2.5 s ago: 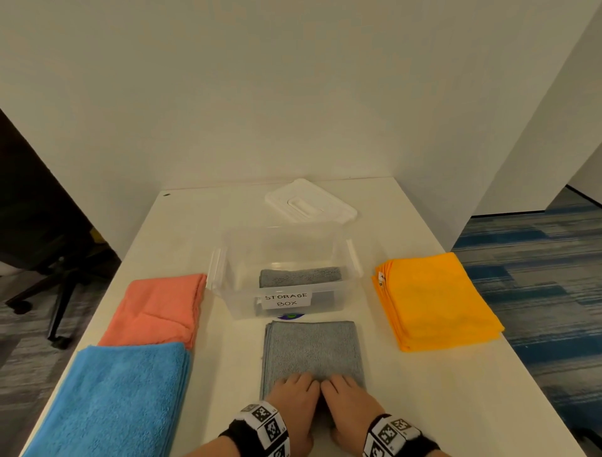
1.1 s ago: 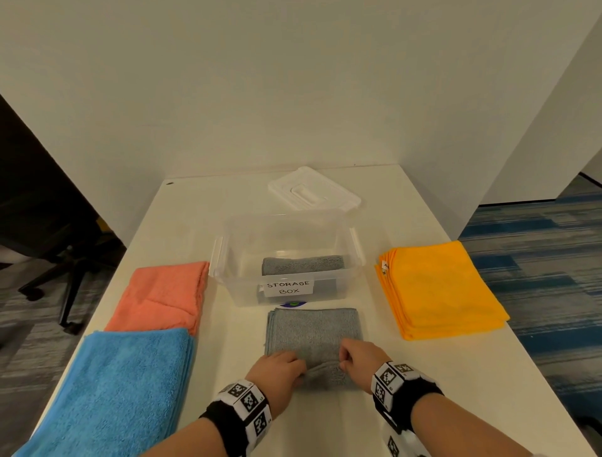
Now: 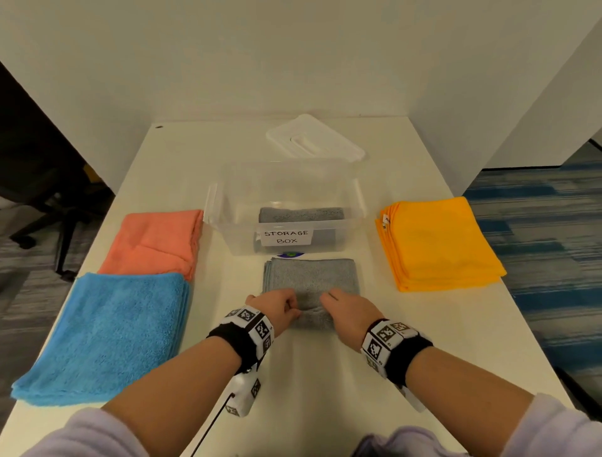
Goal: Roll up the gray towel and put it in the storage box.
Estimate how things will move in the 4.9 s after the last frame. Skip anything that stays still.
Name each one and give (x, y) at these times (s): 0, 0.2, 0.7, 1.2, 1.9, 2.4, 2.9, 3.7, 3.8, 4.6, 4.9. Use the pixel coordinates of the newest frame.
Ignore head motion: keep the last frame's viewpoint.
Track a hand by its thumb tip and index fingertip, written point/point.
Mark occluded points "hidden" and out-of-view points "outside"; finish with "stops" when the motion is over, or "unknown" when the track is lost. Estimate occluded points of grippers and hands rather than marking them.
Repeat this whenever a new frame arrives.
gray towel: (310, 293) (311, 292) (313, 285) (314, 281) (313, 280) (314, 287) (319, 289) (319, 293) (318, 294) (319, 286) (321, 288)
left hand: (300, 307)/(294, 309) (300, 306)/(296, 304) (306, 309)/(312, 301) (305, 293)/(308, 293) (305, 325)/(309, 306) (304, 301)/(309, 294) (304, 303)/(310, 296) (313, 303)/(317, 292) (314, 305)/(315, 293) (308, 288)/(313, 281) (309, 290)/(316, 283)
right hand: (338, 312)/(324, 302) (327, 334)/(324, 317) (327, 299)/(324, 299) (330, 295)/(332, 292) (336, 333)/(333, 326) (333, 302)/(323, 298) (335, 304)/(333, 299) (335, 310)/(326, 297) (336, 307)/(327, 298) (334, 323)/(330, 306) (335, 295)/(326, 289)

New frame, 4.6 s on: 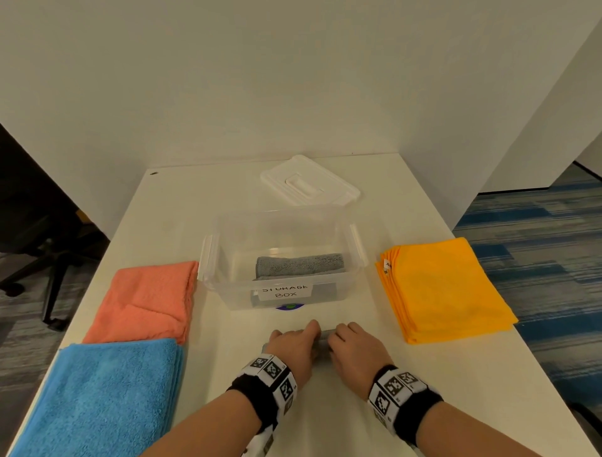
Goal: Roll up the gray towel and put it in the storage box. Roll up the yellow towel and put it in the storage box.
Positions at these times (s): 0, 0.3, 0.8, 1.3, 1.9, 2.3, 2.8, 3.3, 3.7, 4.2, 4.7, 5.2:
gray towel: (322, 344) (324, 346) (319, 359) (326, 366) (309, 251) (290, 226) (306, 244) (319, 259) (311, 251) (298, 247) stops
yellow towel: (449, 288) (449, 288) (449, 288) (449, 288) (449, 288) (449, 288) (449, 288) (449, 288) (449, 288) (449, 288) (433, 291) (400, 330)
stack of folded yellow towels: (445, 293) (445, 293) (445, 293) (445, 293) (445, 293) (445, 293) (445, 293) (445, 293) (445, 293) (445, 293) (429, 296) (396, 335)
left hand: (311, 346)/(315, 339) (311, 348)/(319, 339) (311, 408)/(312, 383) (314, 370)/(320, 354) (304, 245)/(306, 237) (289, 226)/(283, 221) unknown
right hand: (341, 385)/(336, 365) (339, 353)/(330, 346) (342, 352)/(332, 353) (341, 379)/(332, 353) (331, 255)/(328, 231) (353, 258)/(352, 226) (350, 260)/(354, 225) (350, 260)/(353, 226) (350, 260)/(353, 226) (356, 251)/(364, 230) (455, 317)/(482, 297) (424, 369)/(442, 333)

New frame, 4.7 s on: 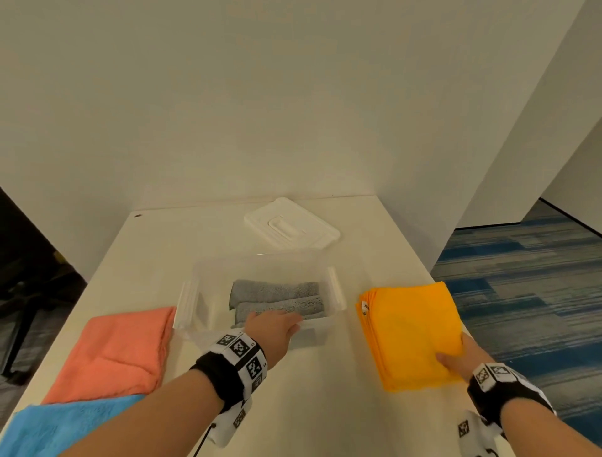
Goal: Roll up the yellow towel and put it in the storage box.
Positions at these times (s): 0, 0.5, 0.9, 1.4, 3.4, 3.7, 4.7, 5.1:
yellow towel: (414, 333) (384, 375) (315, 414) (292, 407) (292, 407) (292, 407) (292, 400) (294, 383)
stack of folded yellow towels: (410, 337) (381, 380) (313, 419) (297, 431) stops
left hand: (292, 319)/(299, 324) (294, 319)/(296, 324) (296, 318)/(298, 324) (250, 294)/(248, 293) unknown
right hand: (435, 360)/(460, 338) (407, 418)/(424, 377) outside/(361, 403) (357, 362)/(370, 356) (298, 332)/(300, 327) (299, 331)/(300, 328) outside (318, 436)/(312, 417)

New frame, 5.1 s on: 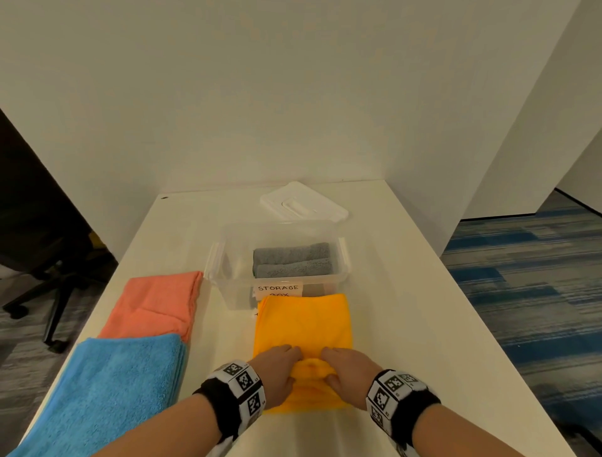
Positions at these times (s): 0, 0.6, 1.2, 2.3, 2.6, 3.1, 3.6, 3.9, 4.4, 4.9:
left hand: (293, 376)/(299, 358) (278, 360)/(286, 352) (282, 378)/(284, 365) (285, 357)/(298, 343) (293, 365)/(300, 357) (293, 363)/(298, 350) (290, 348)/(294, 338) (293, 338)/(286, 337) (289, 339)/(296, 330) (292, 351)/(293, 347)
right hand: (325, 371)/(320, 357) (326, 356)/(326, 360) (329, 368)/(308, 352) (324, 352)/(322, 350) (325, 348)/(323, 348) (323, 356)/(312, 353) (319, 342)/(312, 339) (316, 337)/(312, 335) (315, 337)/(313, 333) (319, 349)/(318, 344)

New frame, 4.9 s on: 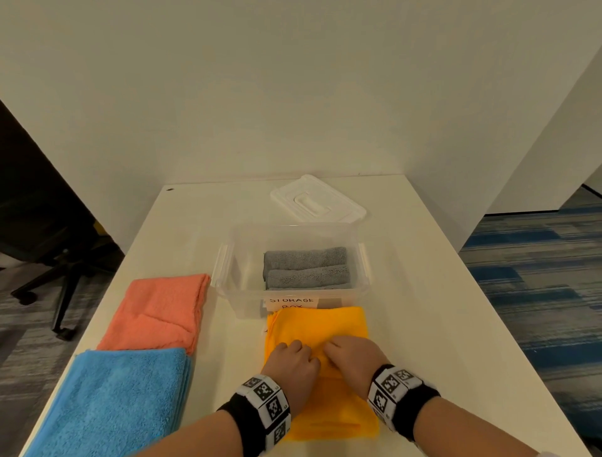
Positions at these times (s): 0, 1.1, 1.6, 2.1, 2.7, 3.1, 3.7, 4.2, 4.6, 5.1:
yellow towel: (318, 344) (319, 372) (323, 362) (324, 362) (324, 349) (323, 345) (323, 336) (324, 330) (326, 328) (325, 336)
left hand: (306, 372)/(307, 366) (304, 387)/(308, 372) (302, 384)/(318, 364) (322, 378)/(322, 364) (316, 361)/(319, 353) (313, 354)/(321, 348) (306, 347)/(317, 342) (313, 340)/(315, 335) (320, 341)/(321, 324) (312, 327)/(320, 317)
right hand: (335, 369)/(334, 364) (346, 408)/(335, 392) (344, 364)/(336, 366) (336, 368)/(340, 367) (334, 359)/(333, 365) (337, 348)/(332, 352) (334, 364)/(332, 368) (336, 334)/(329, 333) (338, 327)/(331, 325) (337, 358)/(323, 325)

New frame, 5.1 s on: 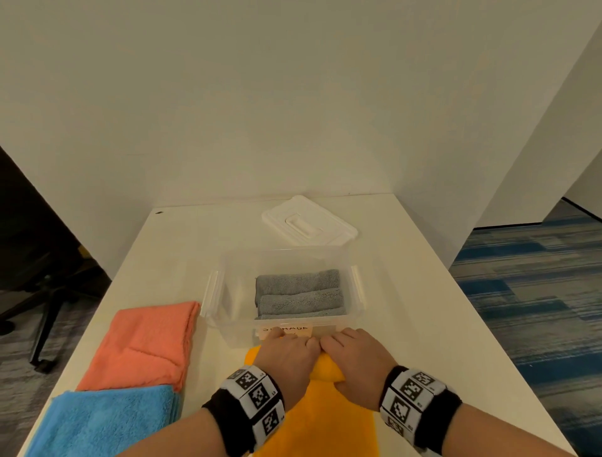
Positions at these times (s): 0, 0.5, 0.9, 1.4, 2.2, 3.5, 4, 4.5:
yellow towel: (321, 367) (303, 293) (303, 296) (307, 307) (304, 321) (303, 324) (304, 324) (296, 322)
left hand: (306, 358)/(315, 346) (275, 292)/(286, 278) (297, 306)/(296, 286) (287, 314)/(291, 295) (304, 331)/(280, 319) (284, 334)/(285, 331) (284, 330)/(289, 324) (282, 330)/(271, 319)
right hand: (334, 391)/(318, 356) (326, 298)/(308, 274) (326, 298)/(307, 275) (322, 315)/(315, 287) (328, 328)/(321, 322) (322, 330)/(324, 328) (320, 331)/(326, 327) (337, 324)/(330, 318)

